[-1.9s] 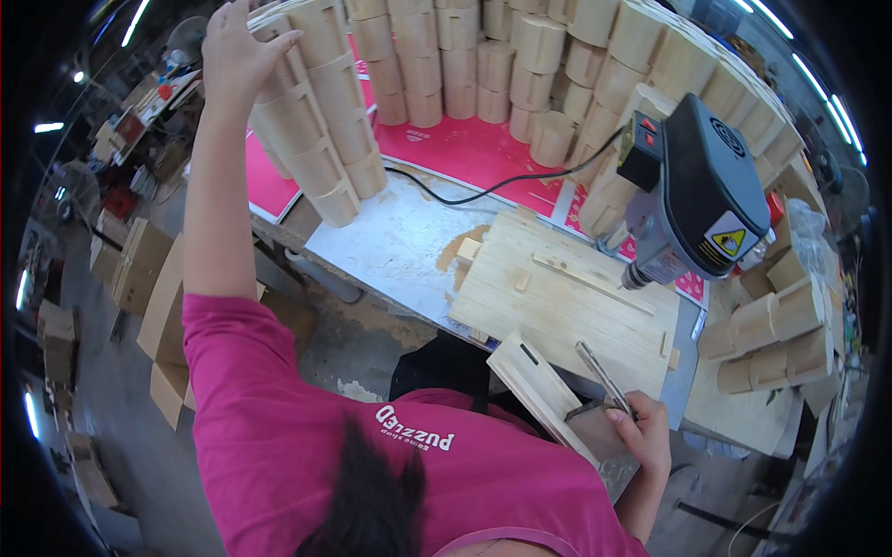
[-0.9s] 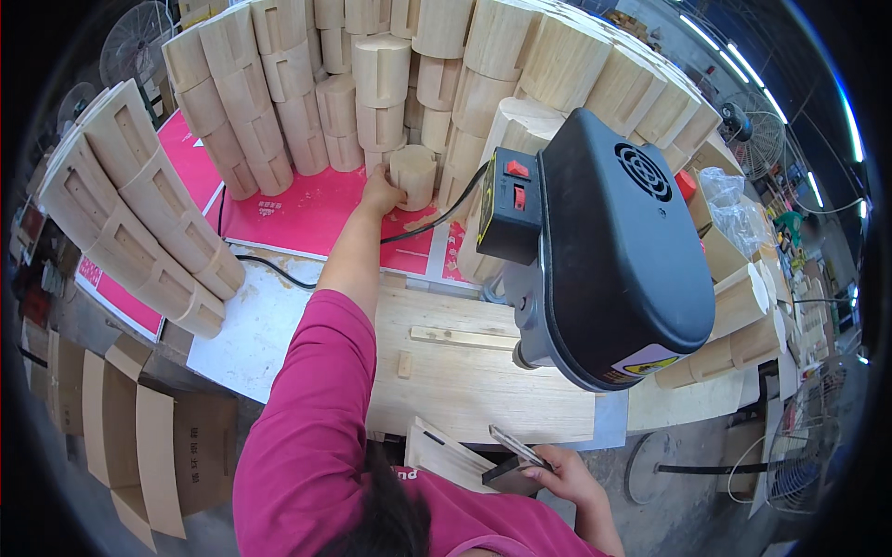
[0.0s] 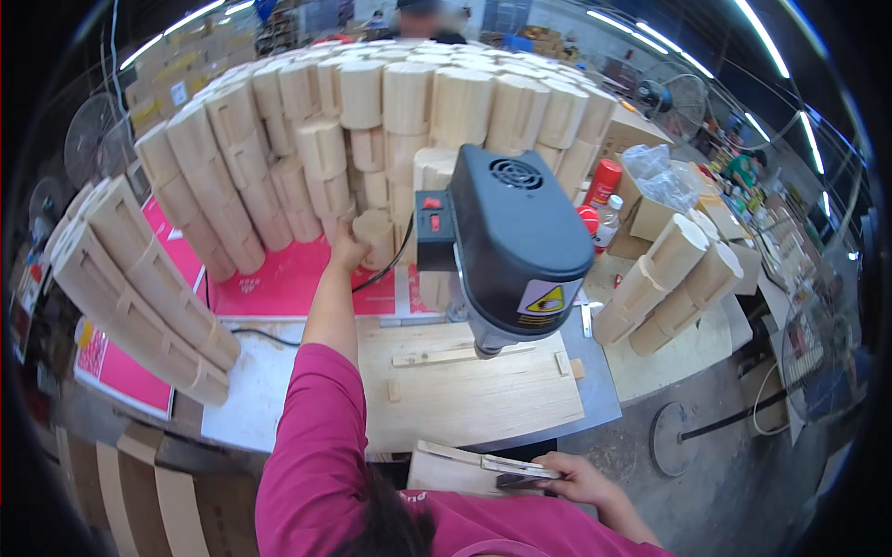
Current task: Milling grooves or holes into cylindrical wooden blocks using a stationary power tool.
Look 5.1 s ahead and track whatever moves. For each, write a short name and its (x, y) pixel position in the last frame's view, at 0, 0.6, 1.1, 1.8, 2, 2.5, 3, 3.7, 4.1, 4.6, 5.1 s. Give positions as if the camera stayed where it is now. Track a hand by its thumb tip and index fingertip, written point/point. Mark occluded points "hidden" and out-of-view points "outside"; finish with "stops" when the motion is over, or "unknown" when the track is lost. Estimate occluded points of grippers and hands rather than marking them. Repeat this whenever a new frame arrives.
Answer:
wooden jig with metal guide bar: (481, 471) (502, 441) (501, 436) (487, 419) (486, 420) (487, 421) (481, 423) (483, 367) stops
grooved wooden cylinder block: (374, 238) (376, 242) (288, 266) (397, 421) (397, 424) (433, 421) (458, 418) (458, 360) (456, 364) stops
drill press feed lever with red knob: (587, 220) (587, 220) (587, 220) (587, 220) (587, 220) (587, 220) (587, 220) (587, 220) (587, 220) (600, 327) (560, 366)
left hand: (365, 246)/(351, 221) (371, 248)/(362, 222) (279, 250)/(274, 227) (425, 416)/(423, 391) (426, 418)/(427, 395) (444, 369)/(448, 360) (404, 423)/(396, 407) (439, 403)/(424, 363) (432, 405)/(425, 370) stops
right hand: (539, 486)/(531, 465) (556, 441)/(555, 418) (557, 434)/(563, 418) (540, 410)/(539, 395) (539, 411)/(538, 395) (537, 411)/(538, 396) (532, 413)/(538, 396) (525, 362)/(533, 340) (598, 236)/(605, 211) (592, 310)/(589, 315) (553, 356)/(549, 357)

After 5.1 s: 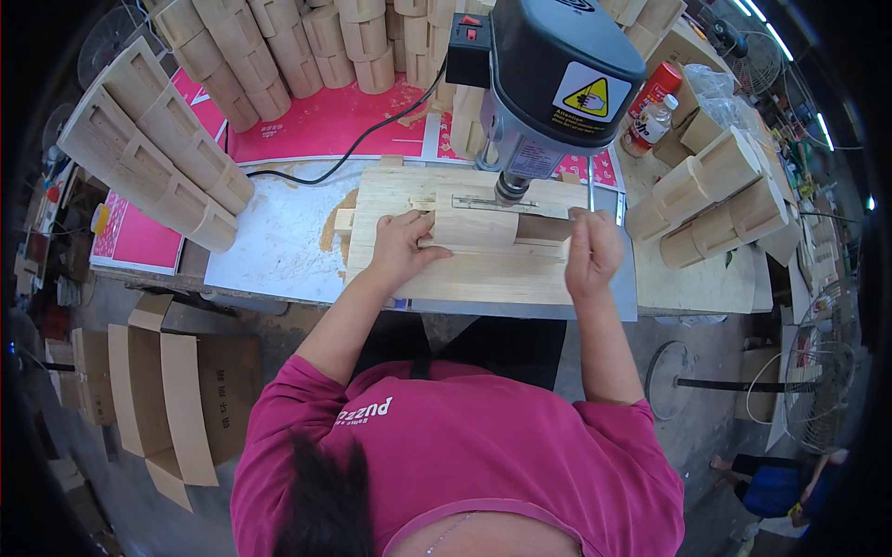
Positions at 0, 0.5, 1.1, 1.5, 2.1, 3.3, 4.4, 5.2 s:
wooden jig with metal guide bar: (505, 227) (533, 227) (525, 224) (530, 224) (522, 263) (502, 273) (510, 224) (506, 224)
grooved wooden cylinder block: (477, 221) (506, 220) (506, 218) (506, 220) (489, 256) (473, 266) (479, 217) (484, 220)
drill press feed lever with red knob: (591, 226) (654, 75) (587, 224) (648, 76) (640, 73) (640, 73) (656, 68) (585, 226)
left hand: (445, 256)/(442, 217) (474, 258)/(472, 217) (474, 257)/(472, 222) (476, 256)/(469, 221) (456, 282)/(444, 257) (450, 289)/(437, 258) (444, 255)/(441, 220) (449, 255)/(446, 218)
right hand: (584, 214)/(579, 215) (640, 54)/(635, 73) (572, 223)/(569, 214) (634, 65)/(634, 78) (566, 260)/(567, 245) (547, 280)/(549, 261) (649, 57)/(646, 44) (582, 220)/(575, 208)

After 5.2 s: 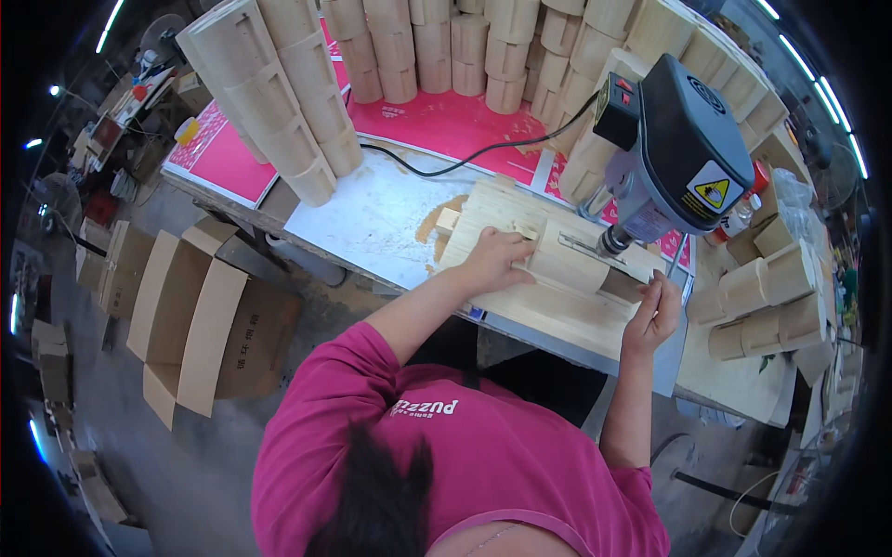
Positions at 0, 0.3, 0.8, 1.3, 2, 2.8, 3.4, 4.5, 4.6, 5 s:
wooden jig with metal guide bar: (588, 269) (591, 270) (605, 278) (593, 278) (597, 276) (549, 353) (574, 318) (584, 266) stops
grooved wooden cylinder block: (570, 259) (570, 260) (585, 265) (581, 266) (579, 263) (453, 255) (520, 286) (565, 254) stops
drill press feed lever with red knob: (662, 290) (742, 244) (740, 235) (663, 292) (751, 178) stops
left hand: (529, 281)/(538, 247) (532, 280)/(539, 247) (546, 287)/(554, 256) (544, 283)/(541, 262) (547, 284)/(544, 260) (426, 215)/(428, 233) (507, 256)/(493, 277) (523, 279)/(531, 247) stops
right hand: (659, 284)/(655, 272) (732, 231)/(722, 238) (733, 216)/(724, 221) (637, 280)/(646, 270) (688, 227)/(690, 205) (608, 349)/(608, 341) (618, 336)/(624, 320) (618, 280)/(639, 263) (624, 273)/(646, 252) (738, 147)/(729, 145)

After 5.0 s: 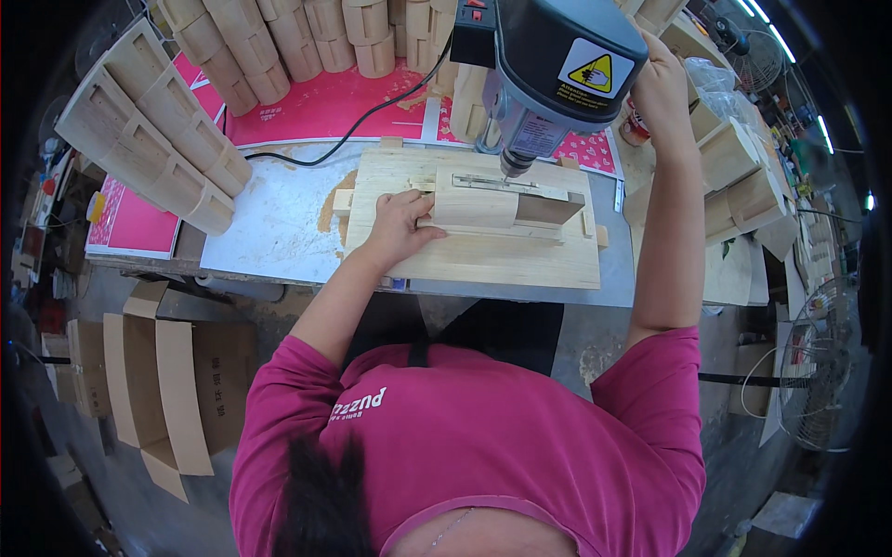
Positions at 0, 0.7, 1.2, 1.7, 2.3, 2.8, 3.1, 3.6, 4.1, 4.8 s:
wooden jig with metal guide bar: (502, 206) (498, 201) (531, 217) (529, 207) (528, 208) (532, 210) (501, 239) (496, 301) (490, 293) (492, 293)
grooved wooden cylinder block: (475, 201) (474, 195) (504, 209) (505, 201) (504, 202) (506, 204) (467, 226) (305, 205) (266, 179) (248, 168)
drill press feed lever with red knob: (649, 58) (588, 194) (656, 63) (627, 187) (628, 197) (650, 60) stops
left hand: (440, 237)/(439, 203) (438, 231)/(434, 200) (463, 243)/(460, 212) (468, 233)/(466, 203) (466, 236)/(465, 205) (485, 236)/(475, 208) (433, 251)/(419, 224) (259, 198)/(294, 196) (263, 166)/(249, 168) (284, 121)/(252, 99)
right hand: (632, 37)/(623, 39) (572, 197)/(572, 181) (635, 47)/(631, 64) (614, 173)/(607, 176) (609, 170)/(607, 169) (605, 119)/(606, 100) (555, 242)/(556, 227) (528, 264)/(529, 269) stops

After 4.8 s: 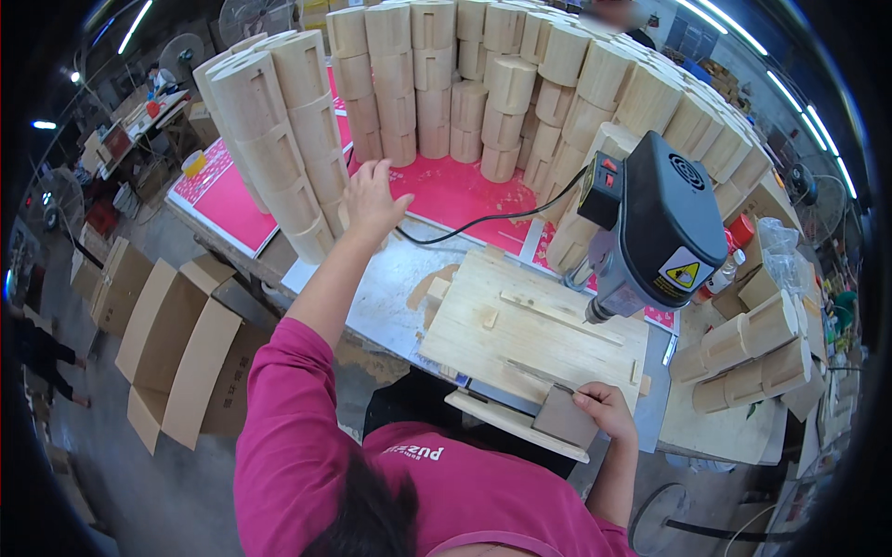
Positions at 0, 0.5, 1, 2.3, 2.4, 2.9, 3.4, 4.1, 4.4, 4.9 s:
wooden jig with metal guide bar: (535, 412) (534, 411) (537, 406) (557, 384) (558, 383) (557, 380) (576, 347) (571, 341) stops
grooved wooden cylinder block: (511, 85) (509, 86) (506, 85) (487, 362) (490, 363) (539, 370) (564, 337) (551, 330) stops
drill press feed lever with red knob: (726, 242) (726, 242) (726, 242) (726, 242) (726, 242) (726, 242) (726, 242) (729, 243) (707, 326) (640, 360)
left hand: (408, 195)/(386, 162) (513, 104)/(480, 75) (513, 94)/(492, 77) (509, 358)/(512, 335) (513, 358)/(518, 336) (496, 330)/(500, 313) (523, 365)/(529, 324) (509, 350)/(518, 320) stops
right hand: (575, 397)/(575, 397) (573, 396)/(570, 396) (572, 393)/(570, 393) (600, 392)/(606, 377) (599, 392)/(605, 378) (597, 396)/(607, 378) (614, 363)/(625, 345) (725, 230)/(721, 213) (696, 305)/(694, 321) (631, 350)/(632, 343)

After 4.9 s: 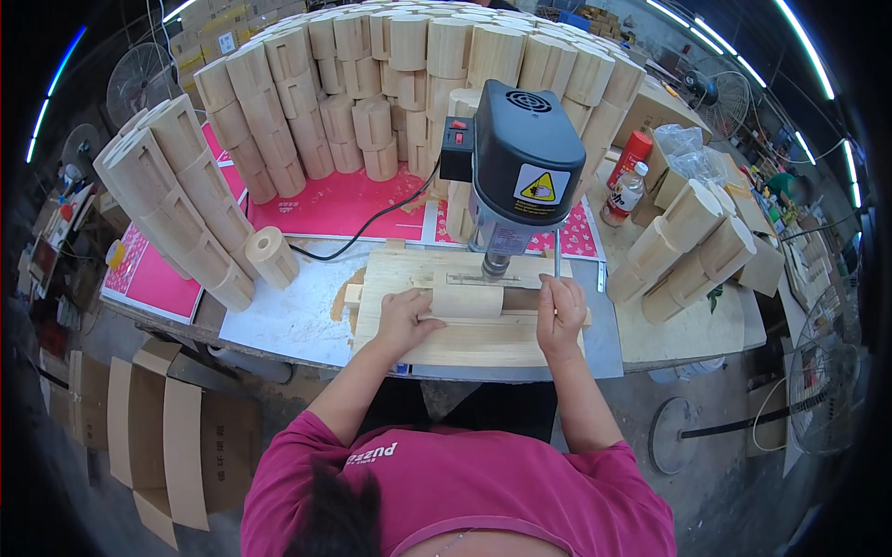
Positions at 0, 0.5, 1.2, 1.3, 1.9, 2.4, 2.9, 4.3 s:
wooden jig with metal guide bar: (491, 301) (517, 300) (511, 302) (511, 303) (511, 299) (498, 362) (492, 379) (510, 360)
grooved wooden cylinder block: (467, 297) (496, 295) (492, 297) (494, 299) (492, 296) (437, 339) (381, 337) (432, 345)
drill press feed lever with red knob: (559, 291) (601, 156) (559, 292) (563, 295) (592, 147) (578, 161) stops
left hand: (441, 328)/(437, 300) (468, 328)/(465, 300) (463, 326)/(462, 303) (465, 327)/(463, 304) (474, 324)/(468, 301) (410, 352)/(399, 337) (354, 311)/(354, 328) (413, 321)/(394, 347)
right hand: (547, 286)/(546, 279) (585, 127)/(589, 143) (544, 289)/(542, 283) (546, 290)/(546, 285) (580, 160)/(578, 150) (551, 344)/(550, 338) (548, 367)/(549, 354) (569, 366)/(573, 351)

